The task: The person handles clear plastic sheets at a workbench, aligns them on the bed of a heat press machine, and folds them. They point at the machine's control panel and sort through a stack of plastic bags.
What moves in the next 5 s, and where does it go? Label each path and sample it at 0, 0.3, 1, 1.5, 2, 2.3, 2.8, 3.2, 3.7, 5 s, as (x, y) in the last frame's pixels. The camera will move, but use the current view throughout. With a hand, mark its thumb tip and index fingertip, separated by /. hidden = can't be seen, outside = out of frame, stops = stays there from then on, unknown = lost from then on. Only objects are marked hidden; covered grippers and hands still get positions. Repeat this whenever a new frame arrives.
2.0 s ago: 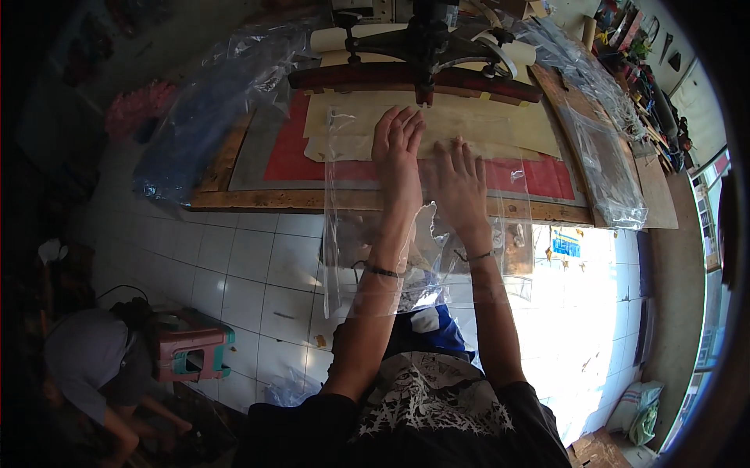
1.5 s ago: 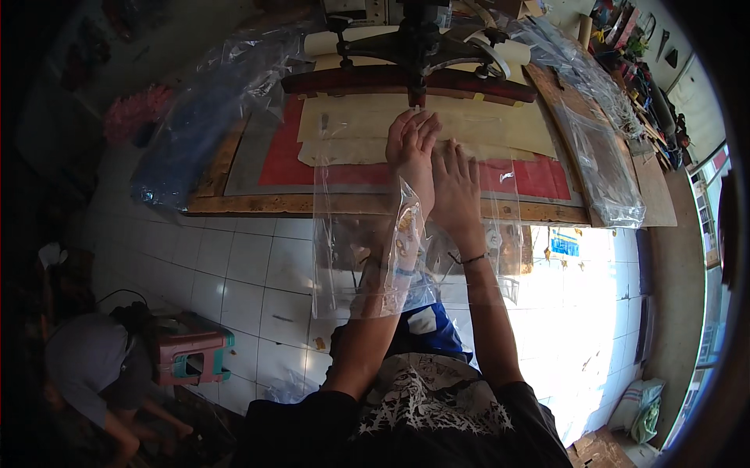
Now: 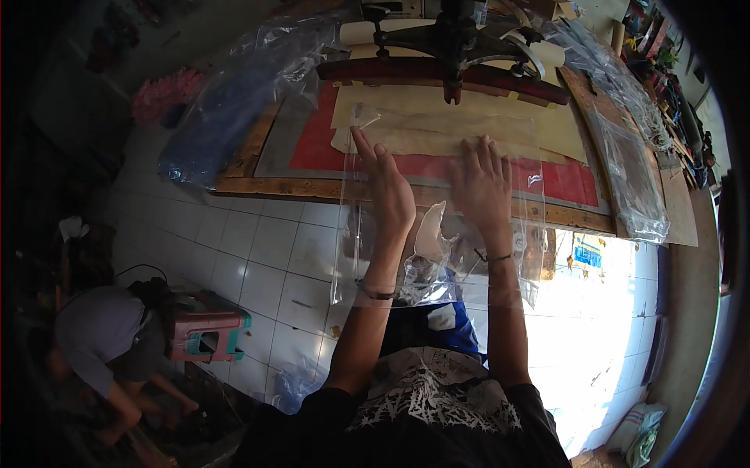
clear plastic bag: (443, 205) (442, 206) (437, 210) (446, 238) (428, 248) (436, 246) (467, 233) (482, 233) (468, 243) (430, 254)
left hand: (380, 143)/(356, 127) (413, 168)/(380, 145) (418, 172)/(390, 147) (434, 202)/(407, 173) (446, 291)/(450, 256) (445, 353)/(459, 333) (360, 269)/(353, 234) (395, 229)/(373, 176) (360, 262)/(351, 196) (340, 197)/(358, 228)
right hand: (454, 165)/(472, 142) (453, 165)/(470, 142) (487, 328)/(479, 315) (549, 210)/(551, 190) (524, 220)/(525, 210) (543, 228)/(541, 222) (583, 245)/(573, 241) (593, 256)/(587, 246) (590, 247)/(574, 249) (404, 305)/(429, 280)

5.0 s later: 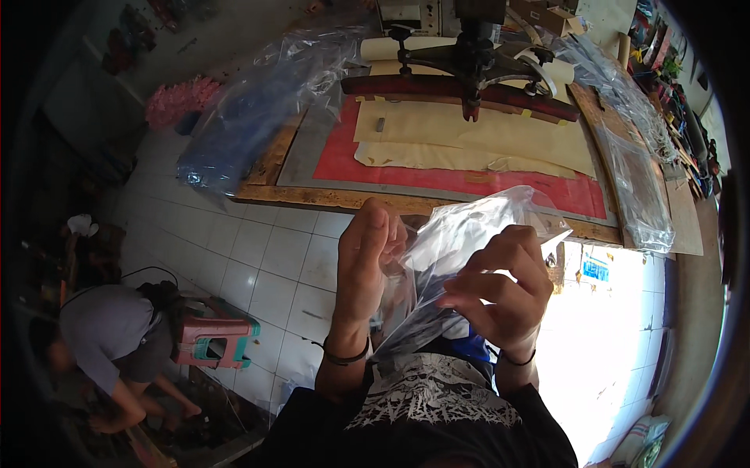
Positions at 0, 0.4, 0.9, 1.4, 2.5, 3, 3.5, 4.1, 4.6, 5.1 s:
clear plastic bag: (455, 260) (445, 261) (450, 270) (449, 267) (454, 270) (467, 271) (472, 249) (465, 260) (442, 258) (401, 237)
left hand: (373, 205)/(386, 236) (376, 221)/(378, 236) (429, 268)/(390, 256) (437, 249)/(418, 242) (438, 248)/(439, 226) (451, 252)/(446, 242) (430, 269)/(421, 260) (422, 252)/(418, 250) (404, 282)/(393, 279) (342, 251)/(340, 249)
right hand: (430, 308)/(455, 283) (425, 321)/(439, 294) (441, 331)/(438, 314) (436, 327)/(445, 281) (444, 235)/(445, 217) (463, 228)/(469, 202) (486, 179)/(492, 163) (456, 195)/(468, 185) (434, 171)/(448, 172) (518, 225)/(516, 171)

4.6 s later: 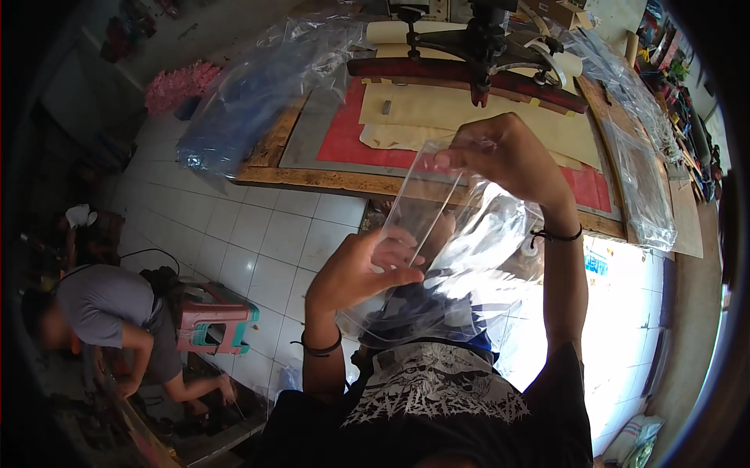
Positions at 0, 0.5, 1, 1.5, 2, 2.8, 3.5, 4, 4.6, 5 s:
clear plastic bag: (451, 243) (408, 221) (416, 232) (439, 257) (481, 257) (507, 266) (496, 257) (492, 262) (485, 269) (482, 278)
left hand: (411, 267)/(400, 263) (347, 233)/(345, 232) (357, 273)/(348, 260) (360, 285)/(348, 240) (432, 264)/(419, 266) (471, 268)/(459, 263) (481, 281)/(472, 235) (506, 243)/(507, 213) (507, 213)/(495, 214) (509, 280)/(513, 240)
right hand: (447, 153)/(460, 155) (527, 214)/(526, 159) (483, 229)/(499, 212) (496, 276)/(509, 252) (526, 266)/(526, 259) (532, 251)/(545, 252) (514, 274)/(516, 253) (506, 266)/(518, 236) (510, 262)/(517, 233) (509, 268)/(510, 244)

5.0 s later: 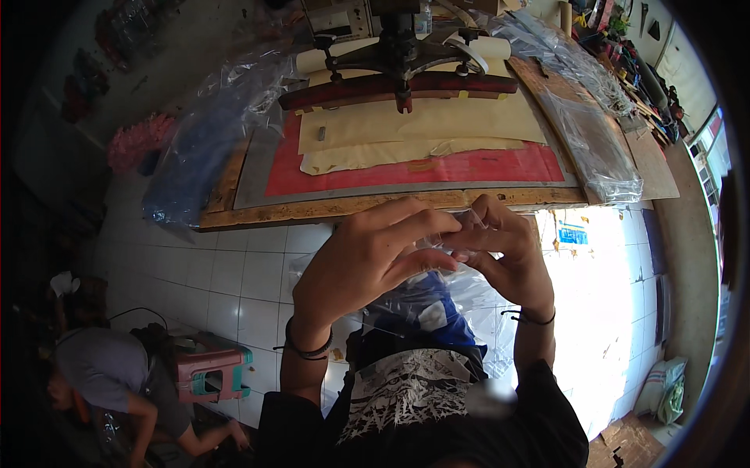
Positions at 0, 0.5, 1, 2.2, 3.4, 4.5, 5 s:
clear plastic bag: (422, 275) (411, 281) (412, 271) (405, 239) (424, 250) (403, 240) (428, 205)
left hand: (449, 271)/(443, 232) (440, 224)/(424, 231) (442, 245)/(427, 206) (328, 141)/(326, 157) (450, 220)/(442, 212) (404, 178)/(396, 176) (338, 219)/(336, 184)
right hand: (450, 260)/(444, 237) (442, 272)/(452, 256) (441, 248)/(455, 235) (496, 235)/(503, 227) (477, 233)/(476, 218) (476, 231)/(481, 215) (496, 175)/(492, 175)

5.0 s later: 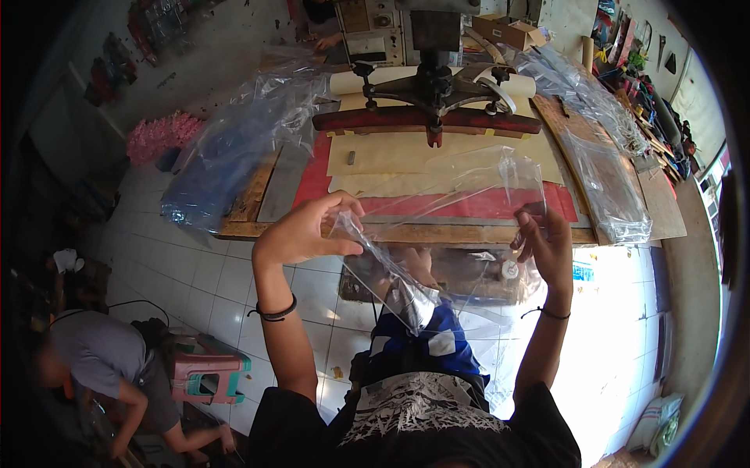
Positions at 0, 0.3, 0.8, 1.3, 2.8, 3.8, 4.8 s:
clear plastic bag: (451, 240) (447, 242) (444, 256) (440, 257) (442, 240) (443, 214) (449, 213)
left hand: (366, 245)/(365, 210) (367, 175)/(360, 158) (438, 226)/(433, 185) (416, 221)/(405, 187) (389, 176)/(394, 159) (414, 236)/(409, 204) (429, 234)/(406, 191)
right hand: (516, 215)/(511, 215) (520, 206)/(523, 197) (478, 208)/(485, 178) (455, 212)/(457, 178) (483, 181)/(484, 165) (426, 211)/(424, 178) (479, 231)/(488, 196)

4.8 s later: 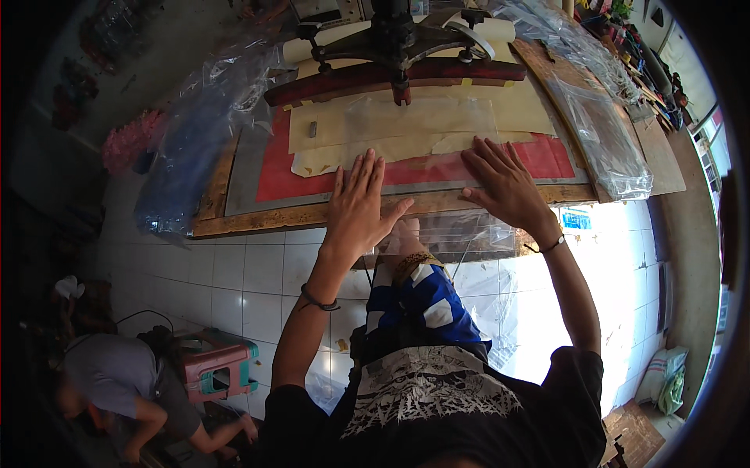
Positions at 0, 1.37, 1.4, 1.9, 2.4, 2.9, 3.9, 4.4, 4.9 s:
clear plastic bag: (428, 175) (426, 157) (425, 157) (422, 165) (428, 163) (426, 170) (427, 164) (428, 157) (428, 203)
left hand: (408, 202)/(377, 157) (398, 218)/(394, 169) (395, 217)/(394, 169) (419, 227)/(393, 168) (394, 130)/(379, 107) (397, 132)/(380, 101) (397, 132)/(389, 109) (410, 218)/(398, 162) (388, 252)/(357, 225)
right hand: (465, 193)/(471, 152) (478, 213)/(473, 167) (479, 209)/(472, 167) (473, 211)/(469, 159) (443, 128)/(454, 98) (439, 127)/(457, 92) (466, 184)/(472, 159) (466, 184)/(474, 159) (497, 235)/(519, 222)

